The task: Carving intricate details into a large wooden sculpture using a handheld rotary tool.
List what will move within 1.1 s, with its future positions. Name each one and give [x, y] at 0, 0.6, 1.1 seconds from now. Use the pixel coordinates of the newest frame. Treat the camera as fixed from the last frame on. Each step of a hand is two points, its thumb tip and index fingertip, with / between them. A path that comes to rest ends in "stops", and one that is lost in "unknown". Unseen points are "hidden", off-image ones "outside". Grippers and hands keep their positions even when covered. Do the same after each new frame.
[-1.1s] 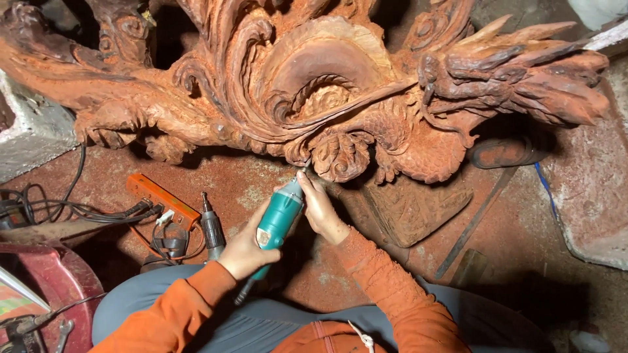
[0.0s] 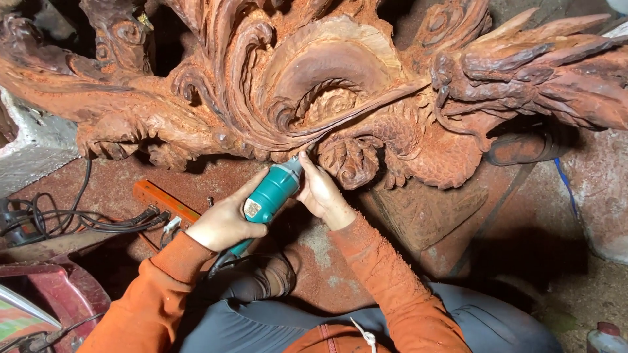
teal rotary tool: [270, 194] [270, 191] [263, 205]
left hand: [271, 235]/[269, 171] [263, 231]/[269, 167] [263, 248]/[264, 182]

